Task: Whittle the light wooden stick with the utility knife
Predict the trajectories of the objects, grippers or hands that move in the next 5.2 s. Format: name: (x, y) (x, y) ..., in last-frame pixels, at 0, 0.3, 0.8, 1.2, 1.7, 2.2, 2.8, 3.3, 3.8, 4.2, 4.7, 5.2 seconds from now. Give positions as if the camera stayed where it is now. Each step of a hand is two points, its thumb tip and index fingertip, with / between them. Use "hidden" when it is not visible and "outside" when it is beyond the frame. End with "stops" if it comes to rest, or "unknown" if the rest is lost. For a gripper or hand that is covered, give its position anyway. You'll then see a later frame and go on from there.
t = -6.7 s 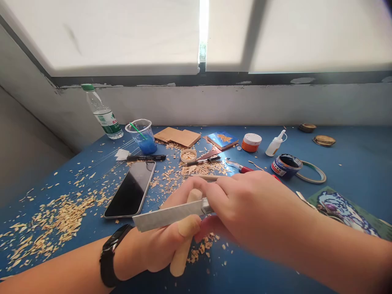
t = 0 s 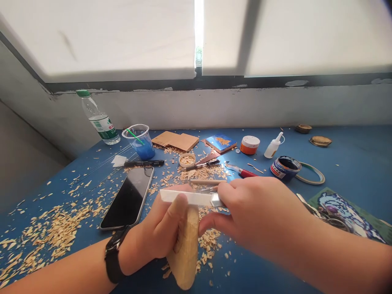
light wooden stick: (186, 243) (187, 244) (185, 246) (183, 250) (183, 253) (184, 243) (193, 241) (191, 234) (188, 235) (194, 242) (190, 238) (191, 240)
utility knife with long silver blade: (208, 200) (203, 215) (209, 199) (201, 227) (204, 215) (208, 200) (203, 223) (200, 215) (205, 201) (202, 228) (201, 216) (202, 225)
left hand: (186, 193)/(195, 214) (192, 208)/(194, 215) (186, 193)/(199, 209) (186, 226)/(190, 216) (193, 207)/(194, 223) (184, 190)/(192, 213) (199, 219)/(202, 195) (195, 209)/(198, 197) (191, 195)/(195, 204) (196, 231)/(202, 204) (195, 215)/(200, 205) (194, 222)/(197, 207)
right hand: (207, 217)/(232, 211) (227, 230)/(224, 233) (201, 221)/(232, 208) (205, 241)/(226, 248) (201, 226)/(226, 225) (200, 221)/(228, 214) (201, 247)/(219, 237) (213, 220)/(223, 221) (197, 234)/(230, 215) (205, 247)/(222, 238) (217, 226)/(224, 223) (208, 246)/(226, 236)

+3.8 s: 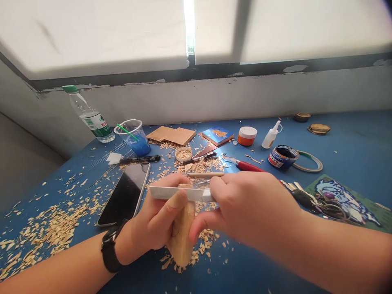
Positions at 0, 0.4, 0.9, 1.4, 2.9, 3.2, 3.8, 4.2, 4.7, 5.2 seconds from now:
light wooden stick: (183, 229) (187, 235) (183, 231) (184, 233) (176, 239) (173, 239) (181, 222) (179, 241) (179, 233) (181, 231)
utility knife with long silver blade: (200, 194) (197, 221) (196, 209) (197, 218) (197, 202) (195, 220) (191, 234) (191, 222) (192, 211) (196, 196)
left hand: (184, 189)/(190, 197) (187, 224)/(196, 197) (187, 208)/(194, 198) (185, 215)/(191, 201) (180, 196)/(185, 206) (180, 224)/(185, 206) (191, 244)/(190, 209) (190, 225)/(192, 204) (189, 205)/(187, 205) (180, 187)/(187, 198)
right hand: (192, 227)/(225, 206) (200, 239)/(218, 229) (213, 218)/(219, 214) (203, 237)/(221, 227) (184, 249)/(219, 212) (194, 237)/(221, 233) (195, 258)/(186, 266) (184, 235)/(212, 224) (189, 220)/(216, 213) (182, 231)/(224, 206)

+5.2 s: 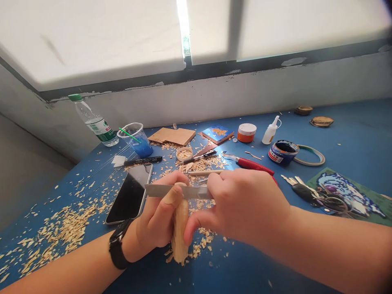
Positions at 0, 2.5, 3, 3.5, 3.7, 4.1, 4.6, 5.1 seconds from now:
light wooden stick: (181, 225) (186, 204) (188, 221) (181, 223) (182, 219) (183, 211) (181, 222) (179, 227)
utility knife with long silver blade: (195, 192) (195, 213) (201, 207) (197, 211) (197, 207) (197, 198) (195, 209) (194, 214)
left hand: (178, 184)/(187, 195) (205, 219)/(203, 190) (190, 215)/(199, 177) (177, 222)/(193, 181) (176, 214)/(190, 182) (180, 192)/(189, 185) (182, 216)/(192, 189) (186, 217)/(189, 196)
right hand: (182, 225)/(222, 201) (209, 215)/(211, 210) (204, 217)/(220, 209) (195, 221)/(218, 214) (199, 214)/(219, 212) (197, 207)/(219, 204) (194, 220)/(213, 214) (194, 219)/(217, 211)

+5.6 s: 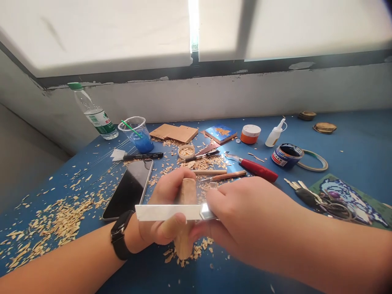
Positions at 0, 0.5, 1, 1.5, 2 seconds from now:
light wooden stick: (187, 224) (185, 224) (187, 198) (187, 206) (188, 204)
utility knife with long silver blade: (198, 212) (198, 210) (197, 206) (193, 219) (193, 216)
left hand: (191, 215)/(196, 189) (193, 212)/(193, 196) (201, 218)/(202, 183) (215, 228)/(215, 189) (208, 232)/(219, 195)
right hand: (198, 223)/(219, 218) (196, 218)/(218, 211) (197, 220)/(219, 211) (203, 221)/(212, 212) (217, 204)/(212, 205)

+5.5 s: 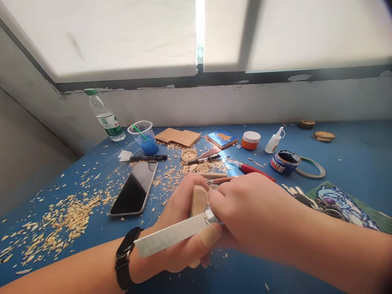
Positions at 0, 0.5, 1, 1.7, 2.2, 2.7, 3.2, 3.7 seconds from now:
light wooden stick: (200, 207) (195, 199) (194, 206) (198, 208) (189, 205) (199, 204) (190, 205) (200, 204)
utility knife with long silver blade: (203, 220) (201, 210) (205, 198) (200, 223) (202, 192) (201, 218) (205, 192) (206, 217)
left hand: (221, 223)/(211, 198) (214, 205)/(208, 200) (219, 197)/(203, 192) (222, 217)/(212, 211) (212, 193)/(201, 195) (226, 212)/(211, 202) (215, 198)/(196, 190) (226, 219)/(214, 195)
right hand: (209, 232)/(225, 219) (220, 215)/(224, 212) (243, 212)/(234, 213) (218, 213)/(222, 213) (230, 205)/(229, 212) (229, 211)/(228, 212) (236, 203)/(233, 213) (215, 230)/(226, 214)

